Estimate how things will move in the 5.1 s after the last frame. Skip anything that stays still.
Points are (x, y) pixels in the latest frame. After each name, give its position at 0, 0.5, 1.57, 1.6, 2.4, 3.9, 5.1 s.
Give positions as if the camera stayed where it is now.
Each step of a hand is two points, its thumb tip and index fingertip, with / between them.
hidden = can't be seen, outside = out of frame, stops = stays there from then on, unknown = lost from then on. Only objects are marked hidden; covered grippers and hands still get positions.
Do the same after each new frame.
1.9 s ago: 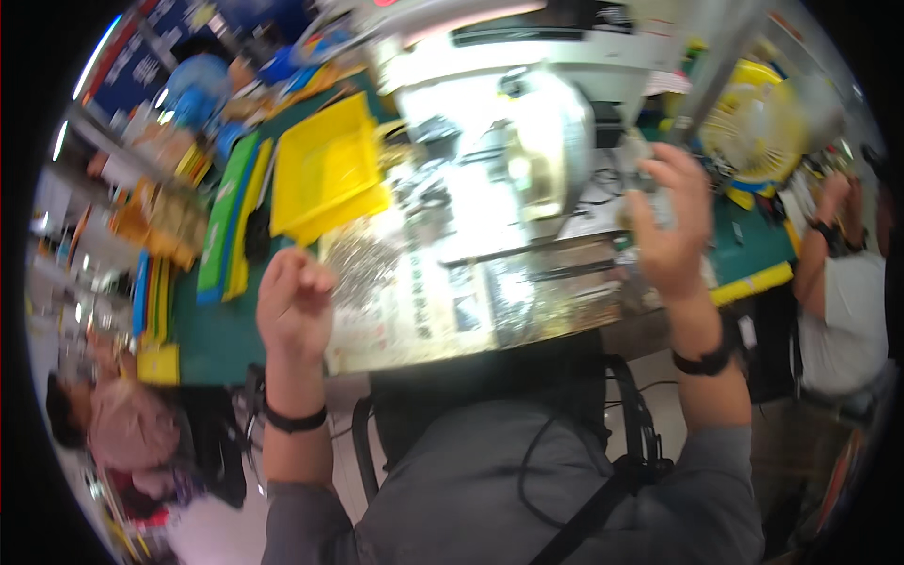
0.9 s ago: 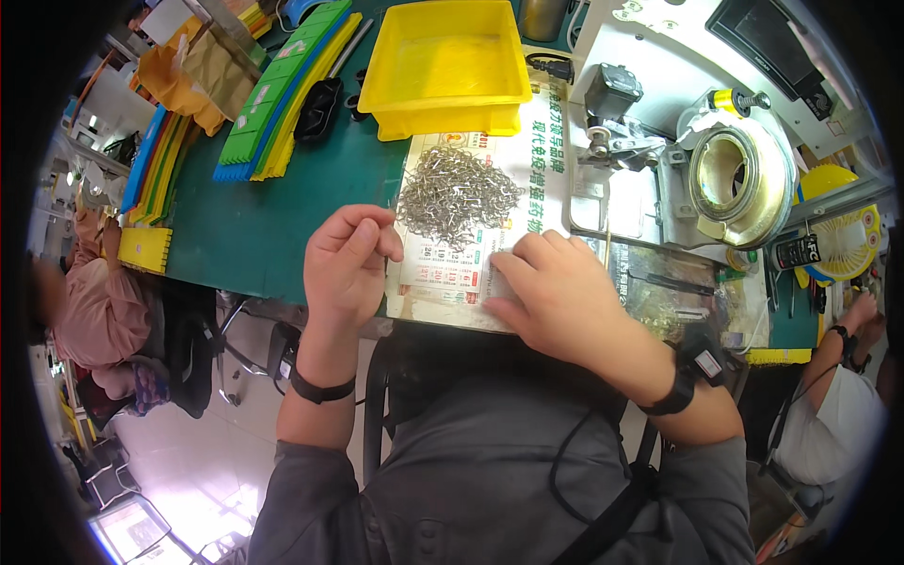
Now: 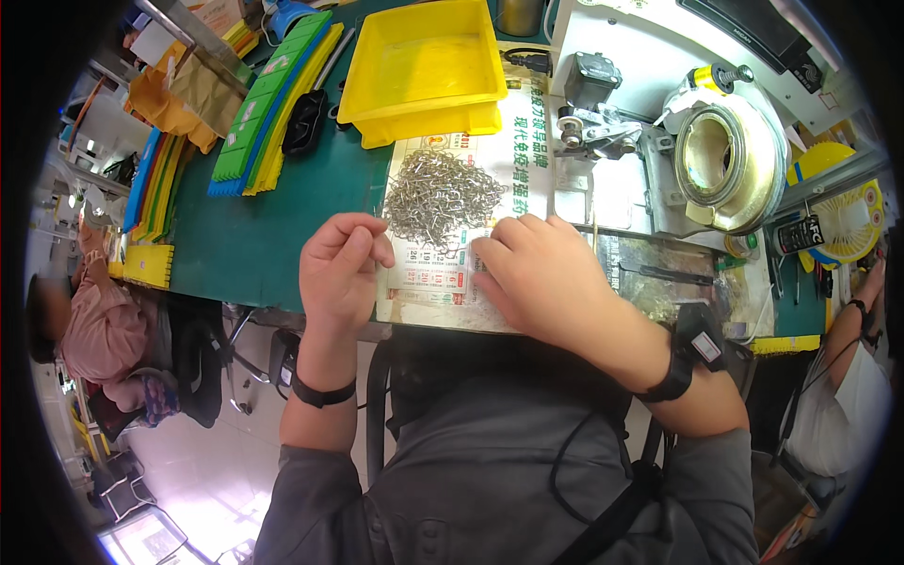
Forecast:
left hand: (359, 231)/(378, 224) (358, 234)/(377, 226) (356, 229)/(377, 220) (356, 230)/(376, 221) (356, 231)/(374, 222) (556, 269)/(573, 258) (530, 165)/(527, 148)
right hand: (487, 280)/(494, 261) (519, 267)/(521, 266) (494, 251)/(502, 246) (495, 251)/(503, 246) (505, 257)/(505, 249) (585, 271)/(580, 262) (622, 135)/(617, 141)

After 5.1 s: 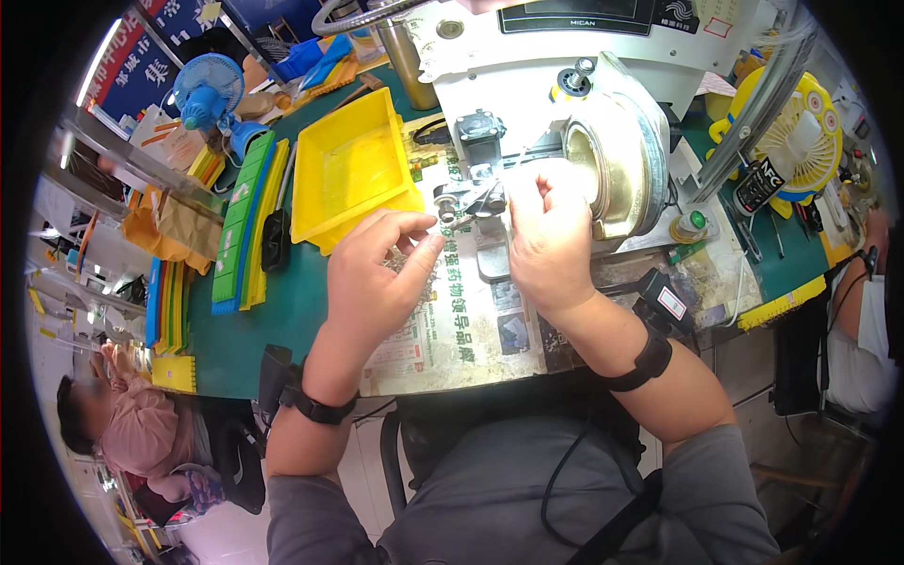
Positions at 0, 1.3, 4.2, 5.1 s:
left hand: (434, 243)/(428, 228) (558, 541)/(610, 469) unknown
right hand: (505, 183)/(506, 190) (507, 516)/(491, 505) unknown

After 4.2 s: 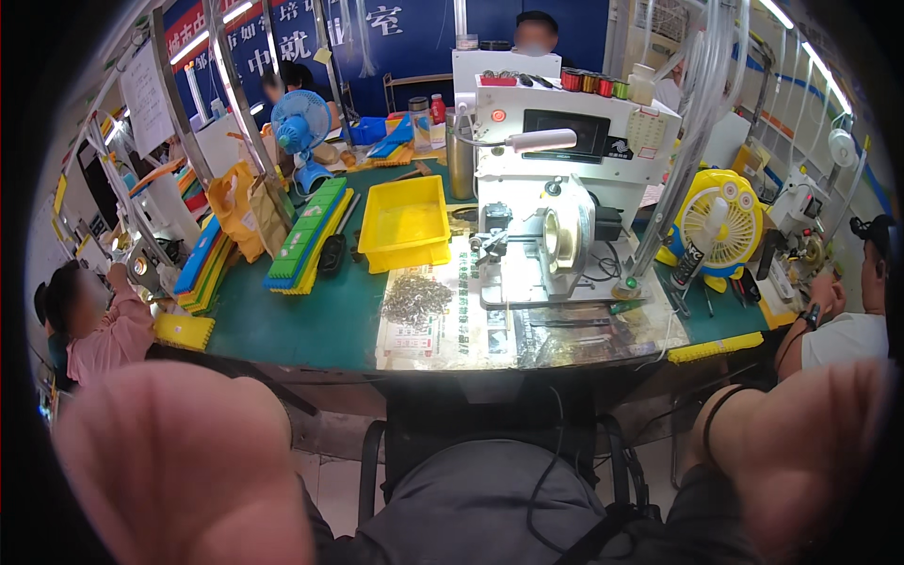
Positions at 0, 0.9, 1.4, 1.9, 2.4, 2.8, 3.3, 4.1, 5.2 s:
dark-framed eyeglasses: hidden hidden hidden hidden (442, 372) (419, 387) (422, 356) (402, 378) (487, 405)

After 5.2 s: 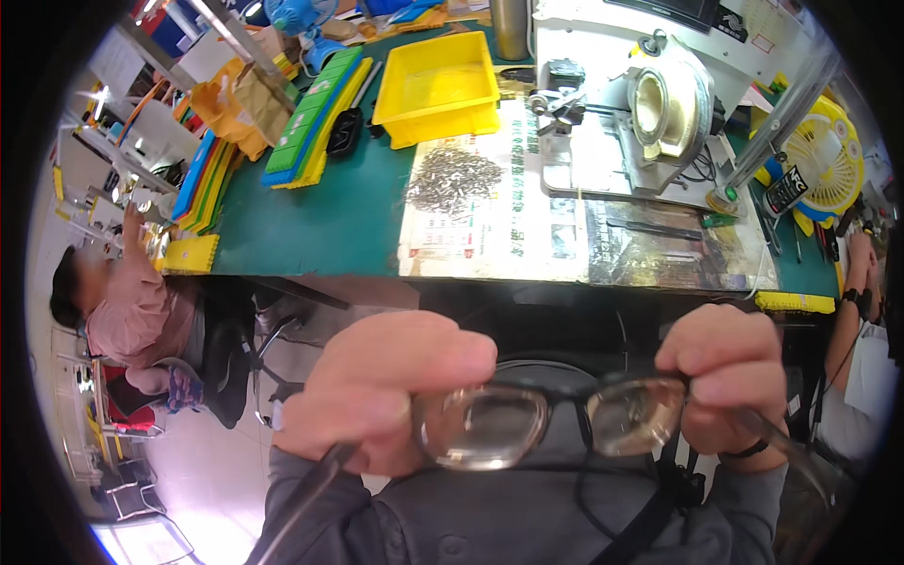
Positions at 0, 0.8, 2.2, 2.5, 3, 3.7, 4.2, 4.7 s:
left hand: (436, 420)/(400, 395) (427, 178)/(428, 156) (550, 152)/(530, 160) (616, 205)/(621, 136) (508, 103)/(508, 105) (443, 126)/(446, 132) (383, 131)/(388, 137) (383, 131)/(381, 142)
right hand: (658, 424)/(691, 393) (733, 316)/(730, 288) (593, 120)/(588, 123) (672, 200)/(652, 190) (785, 184)/(772, 176) (794, 191)/(776, 183) (813, 204)/(801, 196) (787, 181)/(775, 179)

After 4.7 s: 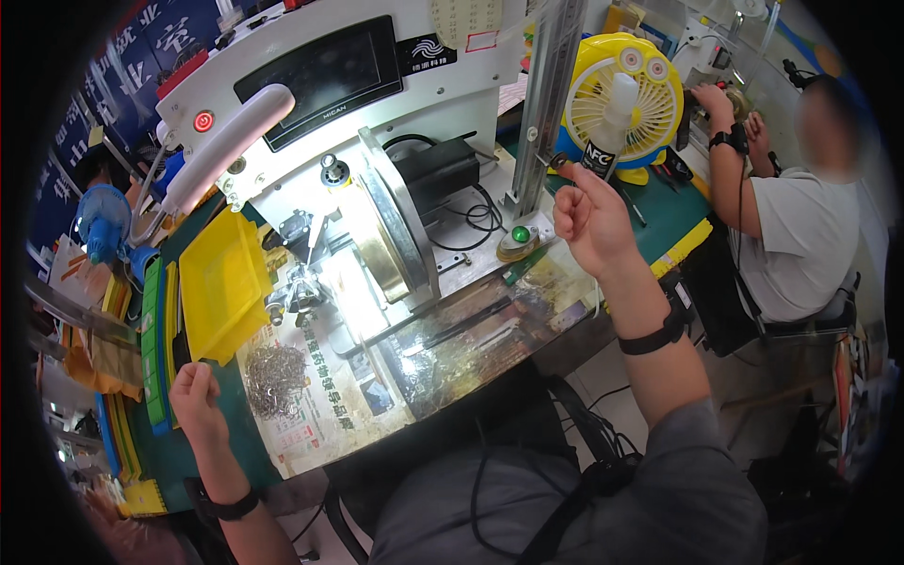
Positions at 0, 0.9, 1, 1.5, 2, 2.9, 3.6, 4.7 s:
left hand: (201, 364)/(206, 373) (267, 377)/(263, 382) (269, 380)/(264, 385) (241, 369)/(239, 348) (276, 343)/(282, 334) (287, 348)/(289, 339) (267, 325)/(264, 311) (269, 252)/(279, 247)
right hand: (576, 166)/(562, 173) (321, 393)/(321, 353) (302, 385)/(310, 348) (280, 338)/(290, 374) (288, 390)/(289, 392) (329, 359)/(326, 308) (351, 294)/(343, 305) (335, 272)/(338, 293)

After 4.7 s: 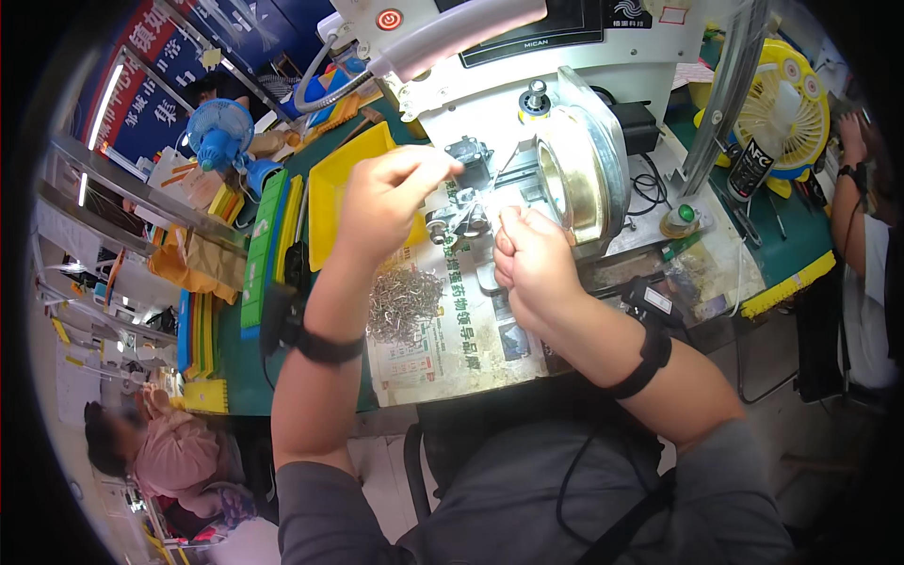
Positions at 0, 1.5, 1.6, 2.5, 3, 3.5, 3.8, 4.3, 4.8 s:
thin wooden stick: (502, 297) (502, 297) (502, 297) (502, 297) (502, 297) (502, 297) (504, 293) (538, 246) (549, 279)
left hand: (440, 168)/(449, 166) (512, 444)/(539, 419) (513, 452)/(540, 431) (491, 299)/(503, 292) (516, 301)/(517, 295) (498, 308)/(500, 301) (494, 312)/(498, 307) stops
right hand: (504, 205)/(503, 226) (539, 386)/(535, 392) (521, 323)/(525, 342) (551, 266)/(536, 284) (553, 321)/(558, 306) (542, 314)/(530, 300) (530, 298)/(519, 285) (586, 299)/(581, 285) (563, 318)/(555, 296)

